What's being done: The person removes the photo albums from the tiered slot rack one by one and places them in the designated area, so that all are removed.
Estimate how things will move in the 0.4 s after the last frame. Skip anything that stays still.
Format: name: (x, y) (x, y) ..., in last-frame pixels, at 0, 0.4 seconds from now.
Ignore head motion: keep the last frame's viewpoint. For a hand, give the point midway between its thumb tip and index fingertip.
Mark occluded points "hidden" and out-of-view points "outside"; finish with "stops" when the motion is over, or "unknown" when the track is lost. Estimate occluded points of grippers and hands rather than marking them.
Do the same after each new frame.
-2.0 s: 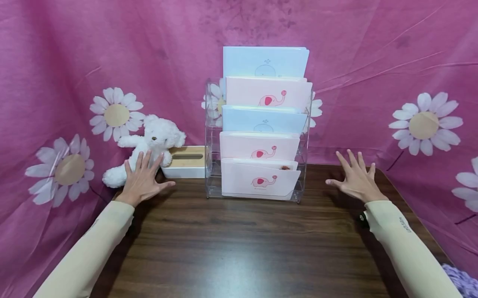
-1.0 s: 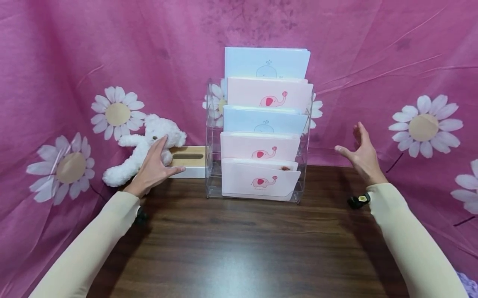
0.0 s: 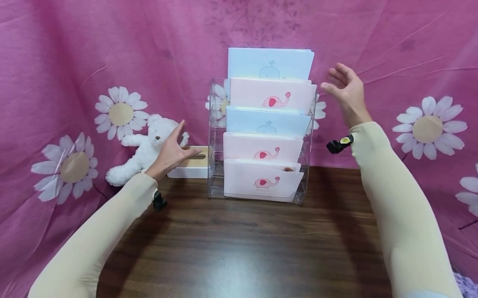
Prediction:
left hand: (195, 133) (206, 135)
right hand: (336, 70) (318, 60)

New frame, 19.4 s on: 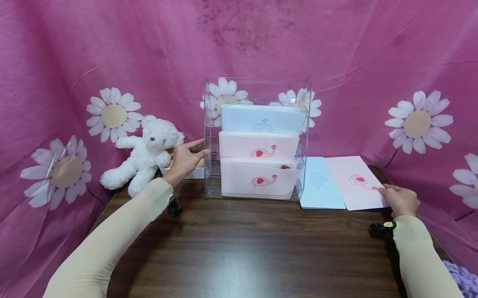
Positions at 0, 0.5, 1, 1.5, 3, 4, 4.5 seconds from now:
right hand: (395, 187) (397, 180) (401, 148) (389, 101) (288, 107) (284, 111) (285, 111)

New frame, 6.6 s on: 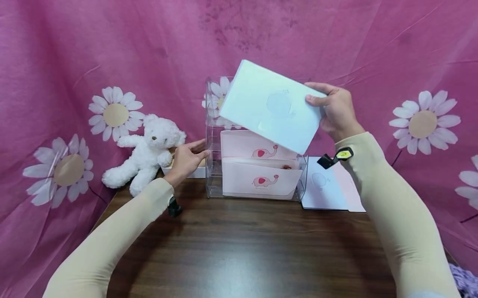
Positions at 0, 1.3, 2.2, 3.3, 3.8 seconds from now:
light blue whale photo album: (274, 106) (233, 213) (214, 225) (200, 227) (200, 227)
right hand: (310, 87) (254, 189) (237, 203) (223, 208) (224, 208)

